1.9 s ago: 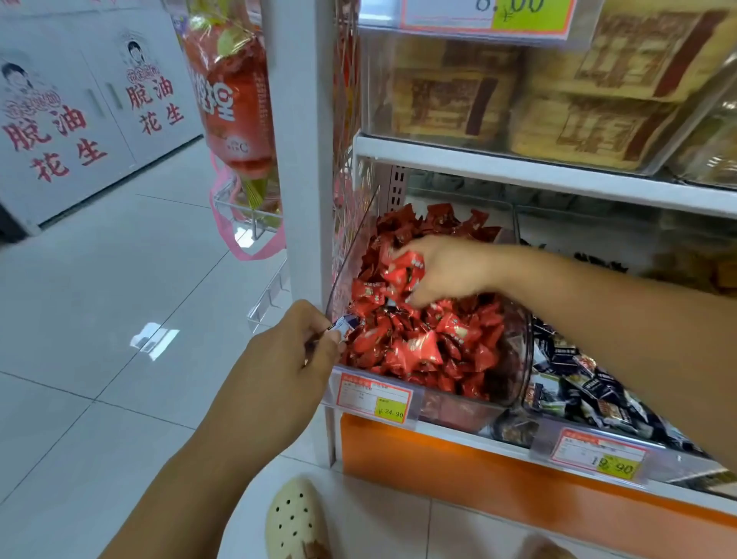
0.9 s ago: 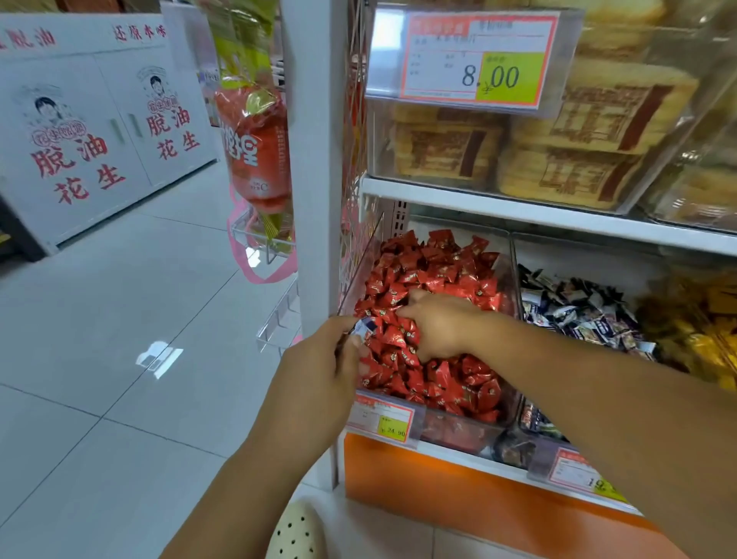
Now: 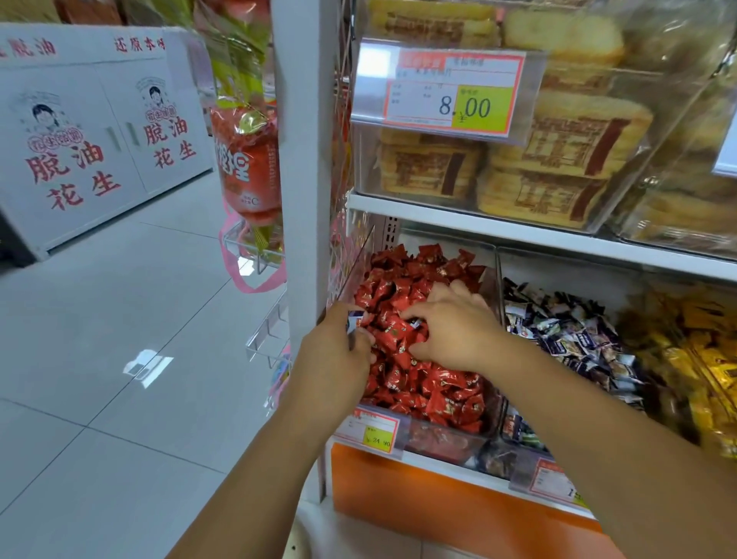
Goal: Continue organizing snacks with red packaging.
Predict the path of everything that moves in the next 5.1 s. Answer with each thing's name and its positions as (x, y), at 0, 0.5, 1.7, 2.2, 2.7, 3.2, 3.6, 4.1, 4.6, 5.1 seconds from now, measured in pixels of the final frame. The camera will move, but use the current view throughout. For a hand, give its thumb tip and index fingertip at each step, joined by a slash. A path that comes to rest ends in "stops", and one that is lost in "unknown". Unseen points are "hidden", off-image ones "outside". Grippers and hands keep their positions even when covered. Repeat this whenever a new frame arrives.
blue and white wrapped candy: (355, 320) (373, 317) hidden hidden hidden hidden hidden hidden hidden hidden
blue and white wrapped candy: (415, 324) (437, 317) hidden hidden hidden hidden hidden hidden hidden hidden
left hand: (358, 327)/(372, 307) (380, 323)/(390, 317) (406, 374)/(412, 338) (408, 397)/(383, 302) (406, 376)/(368, 283) (408, 389)/(386, 296) (407, 391)/(385, 298) (404, 391)/(384, 297) (411, 367)/(371, 262) (414, 377)/(406, 315)
right hand: (404, 343)/(397, 307) (414, 334)/(426, 308) (480, 329)/(455, 321) (420, 378)/(400, 315) (373, 290)/(391, 259) (441, 388)/(433, 339) (420, 370)/(422, 347) (441, 340)/(435, 311) (399, 321)/(379, 268) (424, 390)/(406, 325)

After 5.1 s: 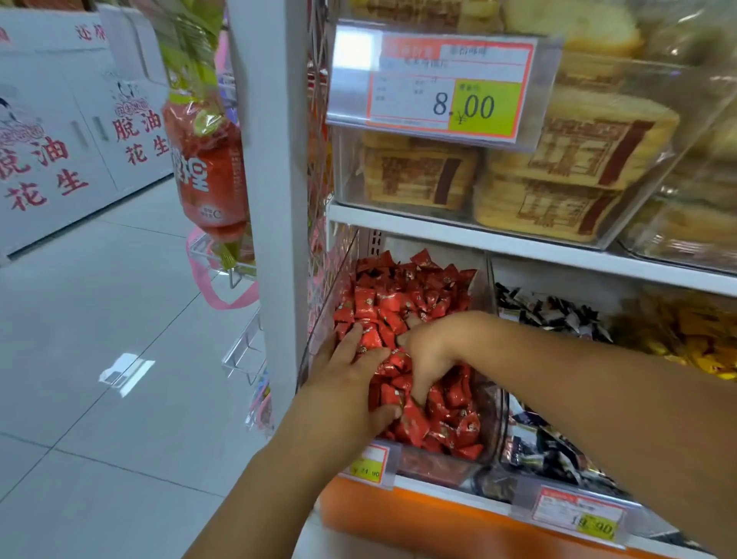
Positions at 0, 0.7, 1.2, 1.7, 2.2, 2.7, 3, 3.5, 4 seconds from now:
blue and white wrapped candy: hidden (411, 289) (411, 289) (442, 292) (580, 332) hidden hidden hidden hidden
left hand: (404, 398)/(394, 329) (397, 410)/(389, 343) (398, 413)/(389, 354) (407, 396)/(400, 327) (443, 391)/(441, 326) (602, 417)/(611, 368) outside/(548, 558) outside outside
right hand: (415, 408)/(395, 336) (419, 315)/(404, 275) (421, 312)/(413, 263) (418, 296)/(419, 285) (515, 310)/(512, 305) (612, 359)/(593, 352) (603, 516)/(579, 523) outside outside

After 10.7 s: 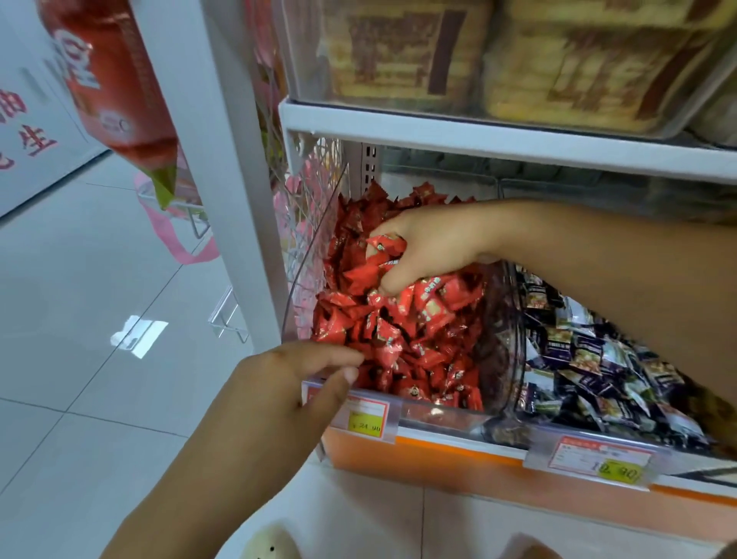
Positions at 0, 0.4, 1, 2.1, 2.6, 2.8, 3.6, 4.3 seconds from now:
pile of red-wrapped candies: (403, 302) (407, 298) (415, 297) (411, 303) (414, 304) (416, 307) (421, 316) (429, 313)
left hand: (356, 374)/(376, 369) (401, 374)/(400, 283) (420, 367)/(385, 253) (418, 339)/(399, 285) (405, 353)/(378, 306) (414, 351)/(369, 253) (425, 350)/(375, 260) (435, 350)/(402, 284)
right hand: (384, 290)/(373, 275) (427, 252)/(419, 230) (435, 267)/(402, 240) (445, 289)/(397, 245) (382, 284)/(375, 265) (408, 267)/(394, 262) (342, 266)/(337, 257) (362, 290)/(362, 288)

